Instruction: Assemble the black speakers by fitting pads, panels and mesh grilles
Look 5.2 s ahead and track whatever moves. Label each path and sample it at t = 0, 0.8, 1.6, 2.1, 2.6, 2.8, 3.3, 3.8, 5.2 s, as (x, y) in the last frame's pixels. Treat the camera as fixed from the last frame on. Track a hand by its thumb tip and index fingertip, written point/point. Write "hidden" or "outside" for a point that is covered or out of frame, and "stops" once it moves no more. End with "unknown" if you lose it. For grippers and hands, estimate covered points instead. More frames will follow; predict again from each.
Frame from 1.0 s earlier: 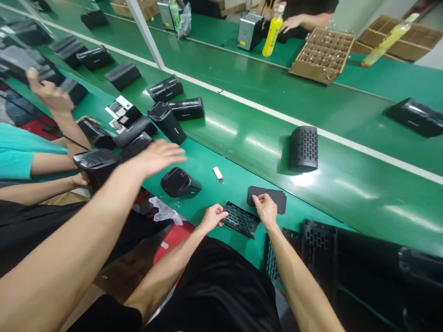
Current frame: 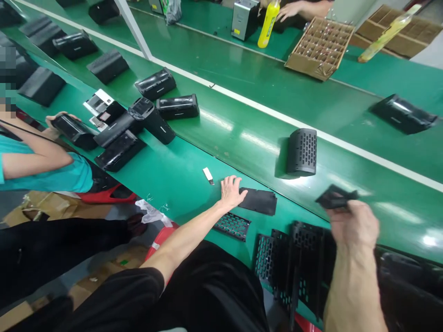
black perforated grille panel: (233, 225) (235, 227) (234, 227) (240, 228) (243, 228) (244, 228) (243, 227) (242, 225) (229, 189)
thin black fabric pad: (336, 198) (235, 224) (235, 225) (240, 226) (243, 226) (244, 226) (243, 226) (242, 223) (231, 189)
left hand: (249, 192)/(244, 181) (225, 215)/(224, 216) (222, 206)/(219, 205) (223, 209)/(223, 205) (224, 211)/(225, 204) (223, 214)/(226, 204) (223, 213)/(227, 204) (224, 213)/(227, 201) (211, 194)/(228, 176)
right hand: (344, 200)/(348, 203) (244, 221)/(248, 232) (253, 223)/(254, 220) (263, 229)/(264, 225) (268, 228)/(269, 226) (268, 229)/(270, 227) (267, 231)/(270, 227) (264, 230)/(269, 224) (258, 192)/(253, 187)

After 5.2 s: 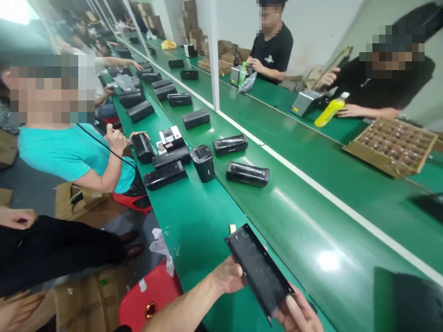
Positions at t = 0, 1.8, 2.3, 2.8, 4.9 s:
black perforated grille panel: (259, 271) (284, 323) outside (283, 326) hidden
thin black fabric pad: (260, 271) (286, 324) outside (284, 326) hidden
black speaker body: (247, 173) outside hidden hidden outside
left hand: (240, 274)/(261, 251) (286, 304)/(324, 324) (272, 299)/(319, 324) (253, 305)/(308, 303) (318, 330)/(344, 312)
right hand: (295, 295)/(287, 280) outside outside outside outside

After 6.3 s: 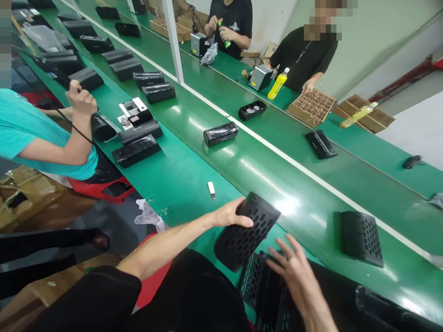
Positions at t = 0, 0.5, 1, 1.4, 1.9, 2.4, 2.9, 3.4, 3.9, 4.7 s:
black perforated grille panel: (249, 232) (249, 263) (243, 280) (238, 269) (250, 213) (300, 177) (325, 197) stops
black speaker body: (246, 231) (253, 251) (246, 267) (240, 261) (250, 214) (297, 177) (321, 197) stops
black perforated grille panel: hidden hidden hidden hidden (251, 279) (251, 279) (223, 251) (220, 258) stops
thin black fabric pad: hidden (252, 221) (252, 221) (252, 221) (252, 221) (252, 221) (252, 221) (251, 221) (325, 242) (242, 249)
left hand: (257, 230)/(260, 208) (220, 251)/(226, 223) (217, 262)/(219, 242) (220, 244)/(217, 240) (225, 198)/(223, 195) (261, 262)/(255, 253) (207, 238)/(206, 241) (238, 213)/(234, 211) (238, 211)/(234, 207) (242, 243)/(239, 240)
right hand: (288, 250)/(282, 231) (270, 278)/(274, 253) (262, 289)/(263, 272) (256, 273)/(254, 266) (257, 236)/(259, 230) (299, 193)/(296, 198) (244, 220)/(244, 228) (249, 218)/(248, 223) (334, 243)/(339, 251) (266, 243)/(255, 244)

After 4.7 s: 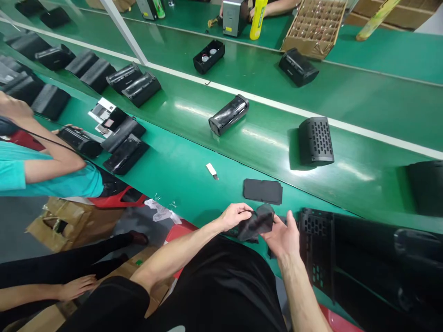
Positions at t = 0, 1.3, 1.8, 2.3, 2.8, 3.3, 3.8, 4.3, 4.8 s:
black perforated grille panel: (242, 235) (239, 230) (248, 220) (247, 220) (248, 220) (249, 219) (254, 209) (246, 194) (249, 194)
thin black fabric pad: (255, 222) (239, 226) (248, 218) (247, 217) (249, 218) (249, 215) (253, 203) (245, 187) (247, 186)
left hand: (254, 216)/(252, 214) (231, 212)/(227, 212) (233, 203)/(232, 202) (232, 202)/(232, 200) (232, 207)/(234, 199) (233, 205)/(234, 198) (223, 186)/(234, 186) (238, 205)/(243, 195) (242, 199)/(247, 188)
right hand: (280, 210)/(269, 213) (257, 220)/(260, 223) (267, 220)/(272, 216) (268, 219)/(272, 216) (269, 219)/(274, 217) (270, 217)/(275, 216) (278, 203)/(279, 204) (272, 192)/(271, 189) (260, 190)/(264, 188)

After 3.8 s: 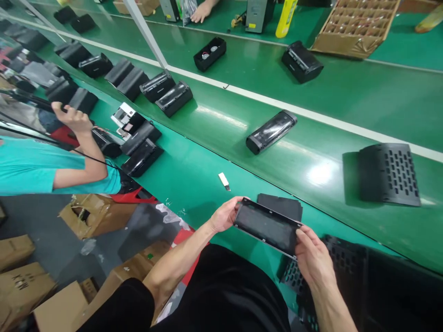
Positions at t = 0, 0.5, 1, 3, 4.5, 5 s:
black perforated grille panel: (268, 228) (261, 206) (263, 204) (238, 195) hidden (292, 249)
thin black fabric pad: (268, 226) (260, 209) (263, 207) (241, 199) hidden hidden
black speaker body: (271, 132) (271, 132) (271, 132) (267, 129) (291, 226) (315, 238)
left hand: (235, 202)/(247, 200) (251, 225)/(257, 213) (256, 219)/(262, 205) (219, 201)/(242, 182) (277, 218)/(298, 205) (272, 211)/(273, 174)
right hand: (297, 227)/(298, 227) (292, 215)/(290, 209) (276, 209)/(281, 206) (262, 129)/(266, 131) (304, 245)/(325, 195) (324, 257)/(373, 233)

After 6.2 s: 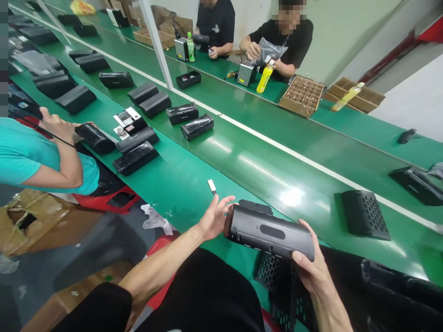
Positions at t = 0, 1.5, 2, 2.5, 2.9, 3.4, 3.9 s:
black perforated grille panel: (267, 247) (253, 224) (281, 166) (302, 171) stops
black speaker body: (270, 232) (253, 225) (278, 167) (299, 171) stops
black perforated grille panel: hidden hidden (271, 245) (269, 257) (244, 242) stops
thin black fabric pad: (256, 207) (256, 207) (256, 207) (256, 207) (256, 213) (280, 209) (279, 231)
left hand: (233, 204)/(244, 201) (241, 200)/(238, 191) (268, 163)/(262, 155) (266, 244)/(264, 243) (233, 211)/(229, 216) (242, 206)/(236, 208) (257, 214)/(253, 213)
right hand: (292, 246)/(297, 217) (266, 233)/(260, 234) (293, 174)/(281, 181) (289, 185)/(290, 194) (245, 209)/(244, 214) (312, 211)/(312, 217) (294, 235)/(290, 230)

